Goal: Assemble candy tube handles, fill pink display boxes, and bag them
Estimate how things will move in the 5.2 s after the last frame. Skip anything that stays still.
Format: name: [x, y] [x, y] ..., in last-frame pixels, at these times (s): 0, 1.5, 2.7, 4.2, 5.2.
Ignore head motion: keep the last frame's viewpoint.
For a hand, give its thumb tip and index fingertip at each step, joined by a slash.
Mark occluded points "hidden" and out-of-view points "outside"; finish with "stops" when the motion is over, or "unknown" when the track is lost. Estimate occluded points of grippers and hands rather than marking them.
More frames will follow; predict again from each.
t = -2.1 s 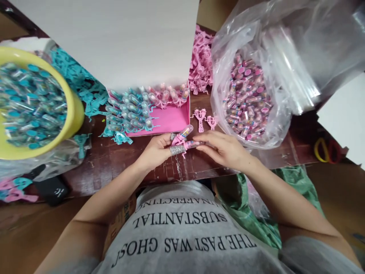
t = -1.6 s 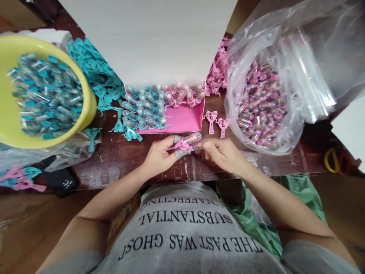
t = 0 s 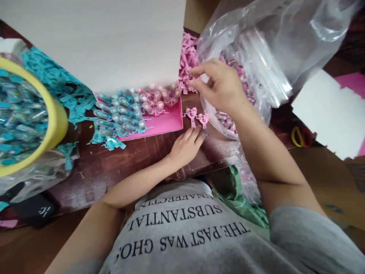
pink plastic handle: [204, 120] [190, 142] [176, 142] [176, 109] [167, 111]
clear candy tube with pink cap: [194, 72] [199, 139] [177, 132] [191, 103] [169, 102]
clear candy tube with pink cap: hidden hidden [216, 118] [199, 105] hidden
left hand: [198, 140]/[202, 135] [188, 145]/[194, 142] [183, 144]/[179, 143] [155, 114]/[158, 116] [148, 107]/[155, 107]
right hand: [187, 88]/[184, 82] [200, 143]/[197, 137] [214, 124]/[211, 112] [181, 112]/[181, 107] [170, 106]/[171, 102]

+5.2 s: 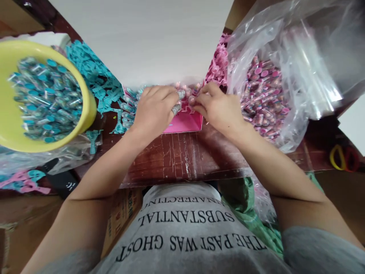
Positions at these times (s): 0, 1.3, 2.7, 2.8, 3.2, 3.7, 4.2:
pink plastic handle: hidden [197, 146] [185, 146] [187, 144] [185, 146] [183, 151] [181, 122]
clear candy tube with pink cap: hidden [249, 120] [195, 138] [195, 136] [191, 136] [194, 145] [198, 115]
clear candy tube with pink cap: hidden hidden hidden [256, 125] [200, 148] [194, 153] hidden
left hand: [171, 104]/[178, 104] [196, 152]/[202, 142] [197, 153]/[193, 141] [198, 151]/[192, 141] [193, 154]/[190, 149] [184, 154]/[184, 154] [165, 135]/[160, 122]
right hand: [193, 104]/[194, 100] [239, 124]/[237, 114] [248, 126]/[247, 117] [252, 124]/[253, 121] [210, 153]/[203, 147] [196, 153]/[196, 155] [187, 126]/[188, 122]

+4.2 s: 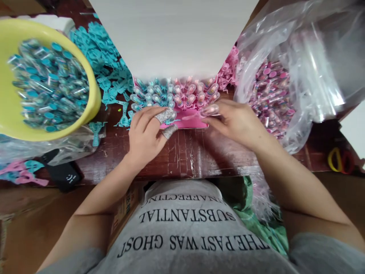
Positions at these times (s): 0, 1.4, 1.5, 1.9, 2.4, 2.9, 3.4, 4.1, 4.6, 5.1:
pink plastic handle: hidden hidden hidden hidden [234, 123] [233, 129] [231, 136] [218, 135] [206, 137] [201, 140]
clear candy tube with pink cap: hidden hidden hidden hidden [280, 129] [264, 127] [248, 137] [226, 133] [212, 125] [213, 132]
left hand: [176, 129]/[171, 115] [233, 104]/[236, 91] [234, 92]/[235, 76] [234, 106]/[235, 99] [230, 133]/[231, 131] [228, 130]/[231, 122] [231, 139]/[236, 135] [213, 137]/[220, 129] [215, 140]/[209, 134] [209, 146]/[208, 140]
right hand: [199, 121]/[198, 117] [250, 118]/[251, 109] [250, 117]/[250, 108] [254, 117]/[252, 110] [275, 132]/[275, 125] [263, 134]/[267, 126] [247, 142]/[246, 134] [227, 132]/[223, 135] [238, 132]/[230, 128] [215, 143]/[213, 145]

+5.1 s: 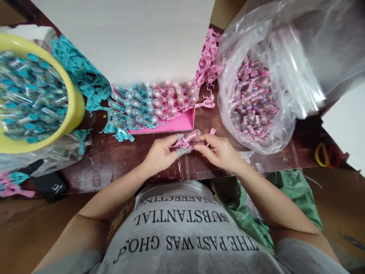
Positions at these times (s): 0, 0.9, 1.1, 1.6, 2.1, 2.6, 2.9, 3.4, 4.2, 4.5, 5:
pink plastic handle: [182, 143] [185, 118] [180, 117] [181, 115] [185, 112] [189, 113] hidden hidden hidden hidden hidden
pink plastic handle: [212, 133] [212, 133] [212, 133] [212, 133] [212, 133] [212, 133] [212, 133] [212, 151] [195, 150] [195, 148] [195, 154]
clear candy tube with pink cap: [193, 135] [193, 110] [184, 112] [185, 113] hidden hidden hidden hidden hidden hidden hidden
clear candy tube with pink cap: hidden hidden hidden hidden hidden hidden hidden [253, 128] [202, 149] [203, 149] [205, 155]
left hand: [190, 149]/[190, 143] [170, 114]/[175, 117] [170, 114]/[174, 116] [169, 115]/[174, 114] [176, 109]/[177, 109] [173, 111]/[176, 117] [182, 115]/[187, 115] [198, 149]/[200, 151] [190, 150]/[192, 152] [187, 150]/[190, 149] [185, 153]/[189, 154]
right hand: [194, 146]/[195, 148] [187, 114]/[191, 109] [183, 112]/[189, 112] [183, 115]/[186, 115] [191, 108]/[186, 103] [195, 109]/[188, 107] [207, 103]/[202, 94] [248, 127]/[250, 127] [204, 154]/[198, 149] [200, 152]/[198, 147] [201, 160]/[200, 150]

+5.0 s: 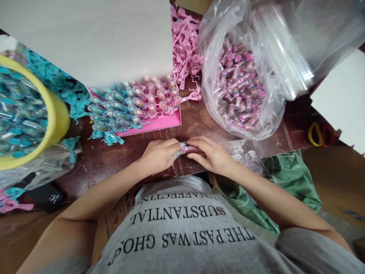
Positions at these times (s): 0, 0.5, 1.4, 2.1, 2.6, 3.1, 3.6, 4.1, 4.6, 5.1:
pink plastic handle: [184, 149] [187, 146] [167, 147] [153, 149] hidden hidden hidden hidden hidden hidden
pink plastic handle: [193, 96] [193, 96] [193, 96] [193, 96] [193, 96] [193, 96] [192, 93] [200, 130] [195, 144] [199, 137]
clear candy tube with pink cap: [192, 149] [193, 147] [173, 135] [165, 143] [155, 123] hidden hidden hidden hidden hidden
clear candy tube with pink cap: hidden hidden [182, 150] [164, 150] hidden hidden hidden hidden hidden hidden
clear candy tube with pink cap: hidden hidden hidden hidden hidden hidden [248, 96] [231, 117] [205, 143] [210, 137]
left hand: [175, 150]/[179, 150] [177, 149]/[182, 147] [175, 154]/[172, 153] [160, 156]/[154, 140] [127, 124]/[134, 128] [136, 121]/[140, 129] [196, 110]/[200, 97] [194, 137]/[200, 130] [186, 144]/[195, 146] [191, 140]/[197, 139]
right hand: [189, 155]/[187, 145] [196, 138]/[195, 156] [180, 155]/[173, 151] [159, 151]/[158, 137] [153, 126]/[154, 123] [152, 123]/[147, 118] [240, 93]/[241, 87] [231, 122]/[224, 115] [208, 149]/[200, 143] [227, 126]/[223, 119]

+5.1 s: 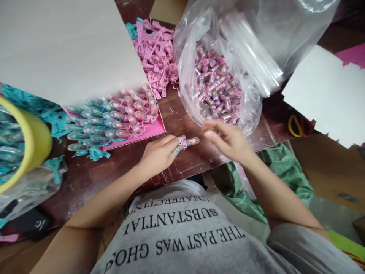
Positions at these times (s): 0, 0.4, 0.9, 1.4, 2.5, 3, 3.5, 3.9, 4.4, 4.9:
pink display box with lid: [116, 120] [116, 120] [116, 120] [116, 120] [116, 120] [116, 120] [119, 115] [122, 111] [135, 113] [132, 117]
pink plastic handle: [182, 143] [179, 147] [164, 152] [154, 159] [149, 131] hidden hidden hidden hidden hidden
clear candy tube with pink cap: [193, 142] [184, 137] [169, 140] [158, 144] hidden hidden hidden hidden hidden hidden
clear candy tube with pink cap: hidden [213, 111] [176, 153] [168, 156] [153, 126] hidden hidden hidden hidden hidden
left hand: [174, 147]/[181, 145] [182, 151]/[182, 148] [170, 157]/[170, 153] [160, 162]/[159, 165] [79, 154]/[83, 149] outside unknown
right hand: [204, 131]/[202, 124] [209, 113]/[211, 109] [180, 158]/[171, 151] [170, 162]/[166, 143] [154, 131]/[152, 121] [150, 132]/[149, 128] [150, 124]/[158, 125] [144, 110]/[152, 107] [149, 121]/[159, 117] [154, 126]/[163, 124]

